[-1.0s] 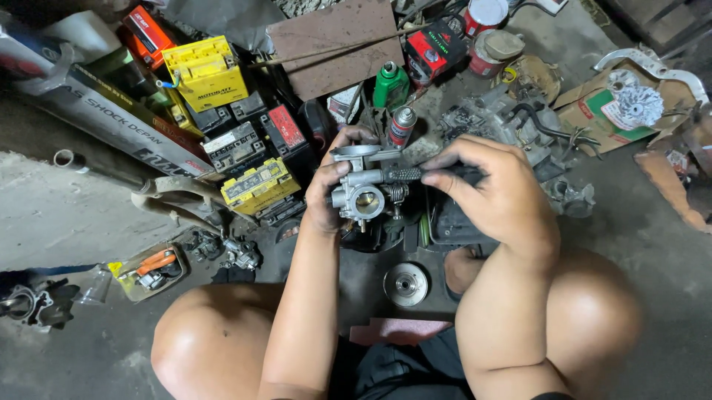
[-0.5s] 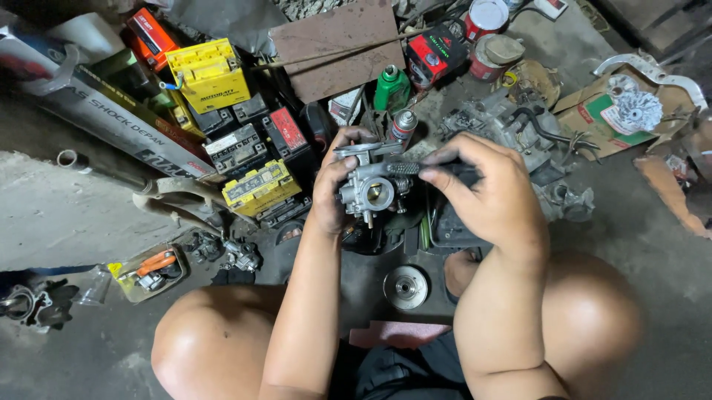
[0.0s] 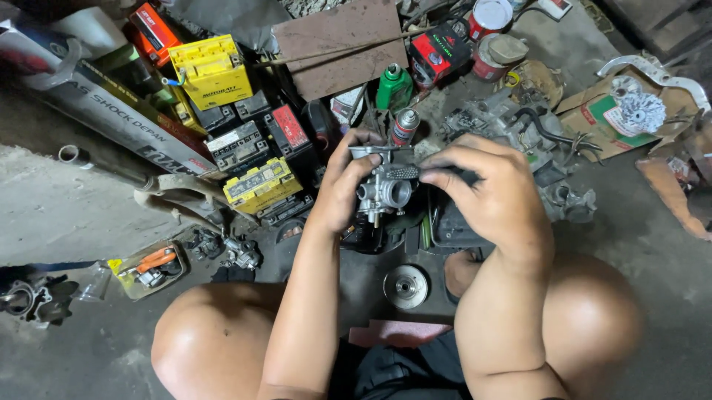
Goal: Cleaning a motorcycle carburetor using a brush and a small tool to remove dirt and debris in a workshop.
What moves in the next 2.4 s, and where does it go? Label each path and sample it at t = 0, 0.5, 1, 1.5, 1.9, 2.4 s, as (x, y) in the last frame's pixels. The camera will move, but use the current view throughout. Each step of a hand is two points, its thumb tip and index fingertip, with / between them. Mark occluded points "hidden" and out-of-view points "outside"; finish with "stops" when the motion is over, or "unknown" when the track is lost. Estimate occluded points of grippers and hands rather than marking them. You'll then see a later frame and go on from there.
silver metal carburetor: (383, 184) (385, 195) (388, 191) (386, 188) (384, 185) (397, 189)
left hand: (378, 164)/(383, 144) (388, 172)/(390, 162) (385, 167)/(386, 157) (373, 147)/(379, 142) (365, 136)/(357, 134) (377, 147)/(372, 139)
right hand: (426, 173)/(426, 169) (428, 185)/(427, 176) (439, 174)/(437, 167) (431, 179)/(430, 171) (430, 180)/(431, 172) (434, 170)/(433, 156)

